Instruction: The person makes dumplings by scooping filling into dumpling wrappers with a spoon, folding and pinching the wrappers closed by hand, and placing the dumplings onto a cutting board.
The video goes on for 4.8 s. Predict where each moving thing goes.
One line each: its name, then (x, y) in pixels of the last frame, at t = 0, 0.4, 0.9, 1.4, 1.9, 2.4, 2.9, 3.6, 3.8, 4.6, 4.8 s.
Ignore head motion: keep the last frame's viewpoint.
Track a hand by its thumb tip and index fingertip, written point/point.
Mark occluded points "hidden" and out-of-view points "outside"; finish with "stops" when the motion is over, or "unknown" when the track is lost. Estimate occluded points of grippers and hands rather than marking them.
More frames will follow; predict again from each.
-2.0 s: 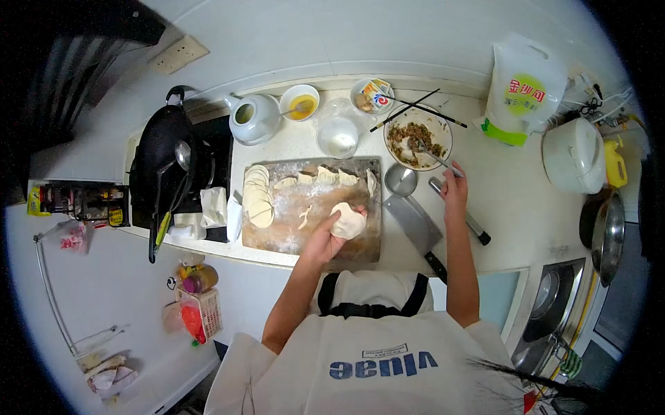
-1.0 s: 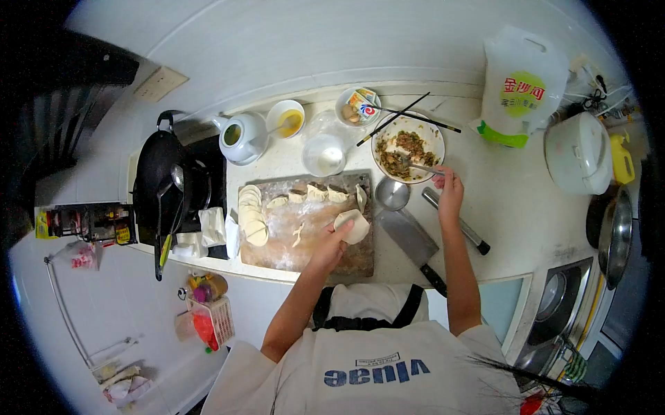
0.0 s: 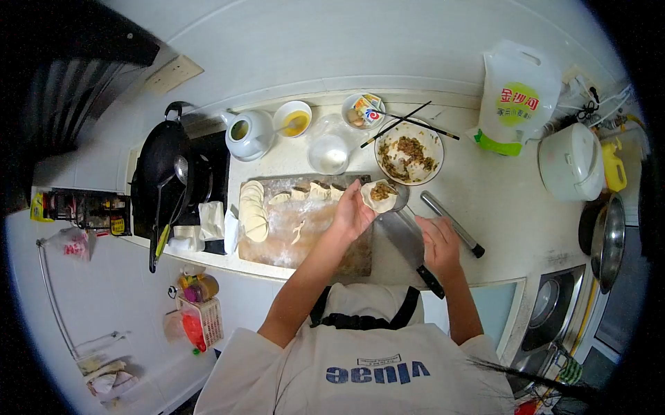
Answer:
round dumpling wrapper: (379, 196) (375, 202) (351, 223) (333, 250) (325, 255) stops
metal spoon: (404, 206) (405, 201) (429, 170) (429, 176) stops
left hand: (357, 180)/(381, 181) (354, 185)/(379, 187) (333, 209)/(350, 206) (322, 236)/(339, 238) (319, 241)/(331, 246) (317, 263)/(311, 259) (313, 261)/(310, 262) unknown
right hand: (426, 230)/(420, 219) (447, 214)/(435, 206) (451, 187)/(451, 183) (344, 245)/(341, 243) (338, 255)/(337, 249) (334, 259)/(336, 253) (328, 255)/(329, 251) (343, 267)/(326, 250) (343, 266)/(325, 249) (332, 266)/(323, 249) (329, 261)/(325, 249)

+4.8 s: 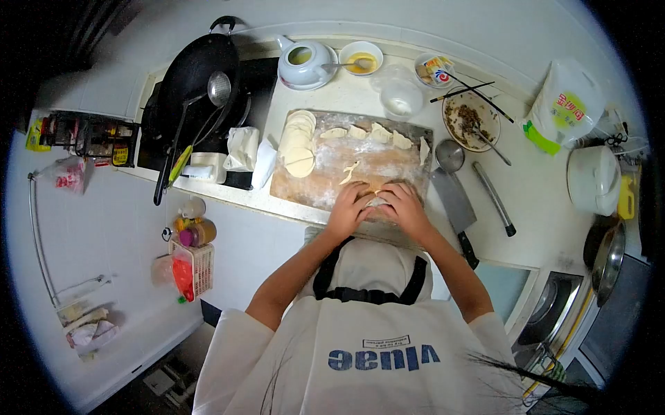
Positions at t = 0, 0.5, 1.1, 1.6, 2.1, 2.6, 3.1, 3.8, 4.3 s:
round dumpling wrapper: (376, 200) (378, 193) (378, 189) (363, 201) (354, 184) (369, 183) (359, 185) (348, 225) (350, 225)
left hand: (371, 209)/(372, 193) (371, 192)/(375, 188) (364, 191)/(369, 180) (356, 205)/(359, 198) (352, 193)/(352, 179) (366, 187)/(367, 168) (354, 189)/(357, 177) (328, 207)/(328, 212) (351, 232)/(338, 221)
right hand: (384, 208)/(383, 194) (382, 196)/(382, 188) (391, 200)/(386, 184) (366, 207)/(367, 193) (359, 191)/(357, 176) (376, 191)/(378, 176) (374, 182)/(377, 165) (379, 210)/(380, 207) (357, 226)/(353, 215)

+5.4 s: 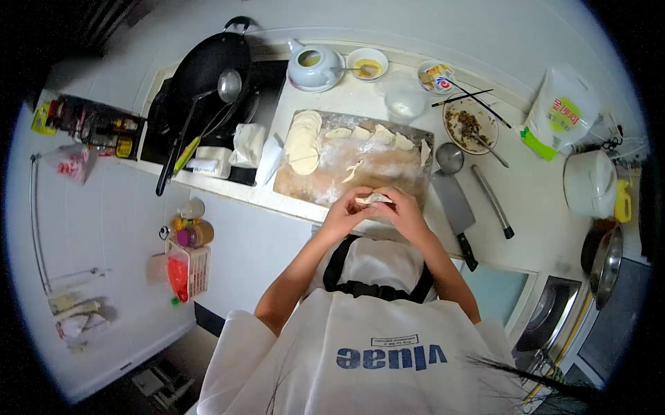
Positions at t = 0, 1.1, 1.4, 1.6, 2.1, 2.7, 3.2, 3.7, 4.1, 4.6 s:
round dumpling wrapper: (374, 198) (393, 170) stops
left hand: (370, 209)/(372, 195) (390, 178)/(392, 164) (391, 171)/(390, 162) (389, 169)/(387, 163) (382, 170)/(383, 163) (391, 165)/(392, 158) (387, 162)/(388, 148) (378, 183)/(380, 174) (386, 180)/(388, 175) (383, 180)/(383, 174)
right hand: (376, 205)/(376, 191) (402, 180)/(403, 167) (401, 171)/(404, 165) (401, 168)/(404, 164) (407, 175)/(408, 167) (404, 170)/(404, 164) (399, 172)/(398, 162) (404, 181)/(405, 174) (401, 183)/(403, 177) (397, 181)/(400, 175)

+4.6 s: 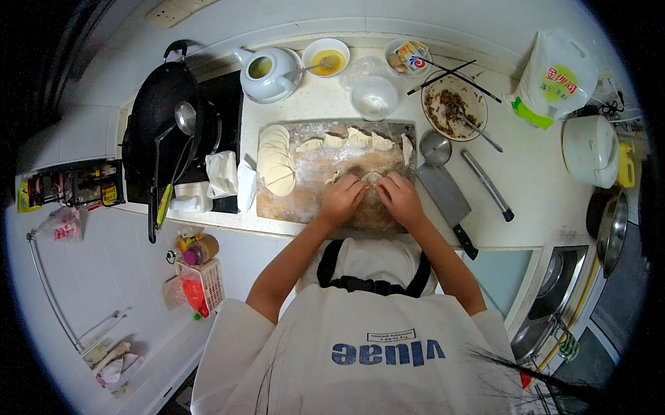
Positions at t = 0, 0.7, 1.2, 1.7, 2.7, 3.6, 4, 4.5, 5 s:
round dumpling wrapper: (372, 178) (372, 181) (377, 184) (381, 187) (370, 181) (383, 158) stops
left hand: (364, 191)/(363, 185) (366, 194)/(366, 186) (368, 193)/(370, 173) (374, 187)/(376, 174) (370, 179)/(375, 177) (279, 190)/(267, 178) (276, 190)/(264, 180) (279, 193)/(271, 181) (277, 195)/(274, 188)
right hand: (380, 190)/(381, 184) (376, 195)/(379, 188) (384, 198)/(386, 183) (386, 197)/(387, 177) (393, 193)/(397, 180) (378, 206)/(381, 198) (327, 213)/(328, 204) (290, 183)/(285, 177) (290, 188)/(286, 179)

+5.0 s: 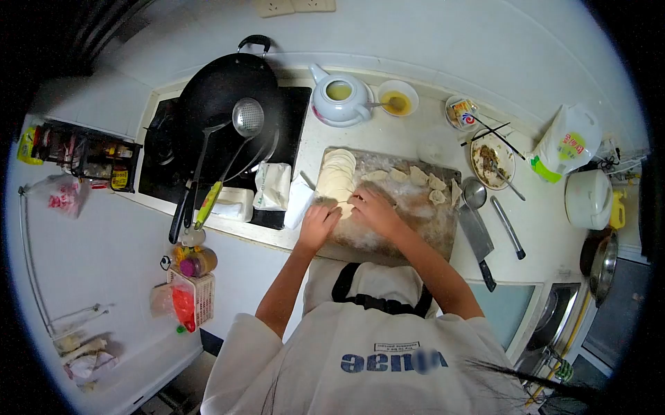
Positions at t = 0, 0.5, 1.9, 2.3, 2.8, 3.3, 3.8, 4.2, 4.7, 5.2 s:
metal spoon: (510, 186) (510, 186) (510, 186) (510, 186) (509, 163) (501, 151) (515, 155) (507, 175) (505, 167) (526, 186)
round dumpling wrapper: (342, 207) (343, 208) (432, 216) (442, 208) (453, 199) (475, 205) (472, 206) (464, 239) (469, 223) (493, 177)
left hand: (339, 217)/(339, 209) (334, 197)/(336, 196) (418, 200)/(426, 211) (434, 193)/(450, 201) (461, 202)/(451, 200) (476, 196)/(472, 195) (471, 194)/(473, 192) (464, 225)/(466, 230) (468, 211)/(471, 212) (489, 161)/(497, 164)
right hand: (355, 212)/(353, 203) (347, 204)/(347, 203) (450, 198)/(446, 205) (460, 207)/(465, 202) (516, 189)/(516, 189) (511, 147)/(513, 150) (524, 151)/(522, 150) (521, 170)/(516, 173) (520, 177)/(512, 172) (536, 216)/(537, 205)

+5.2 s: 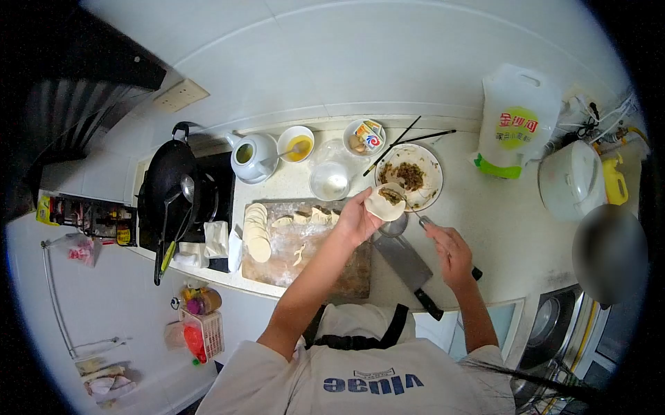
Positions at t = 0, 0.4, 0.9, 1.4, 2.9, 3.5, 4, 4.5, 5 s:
metal spoon: (409, 209) (396, 236) (423, 197) stops
round dumpling wrapper: (386, 202) (374, 221) (351, 234) (321, 268) (305, 275) (297, 277) (294, 286) (299, 286) (296, 281)
left hand: (368, 188)/(388, 187) (365, 200)/(383, 207) (343, 219)/(363, 222) (308, 256)/(325, 253) (290, 266)/(310, 259) (283, 267)/(307, 259) (281, 277)/(308, 269) (283, 271)/(312, 268) (279, 266)/(306, 262)
right hand: (433, 242)/(430, 228) (427, 273)/(411, 260) (443, 224)/(438, 209) (430, 226)/(433, 222) (374, 242)/(376, 225) (305, 308)/(289, 290) (398, 229)/(403, 220) (379, 236)/(385, 221) (365, 245)/(366, 228)

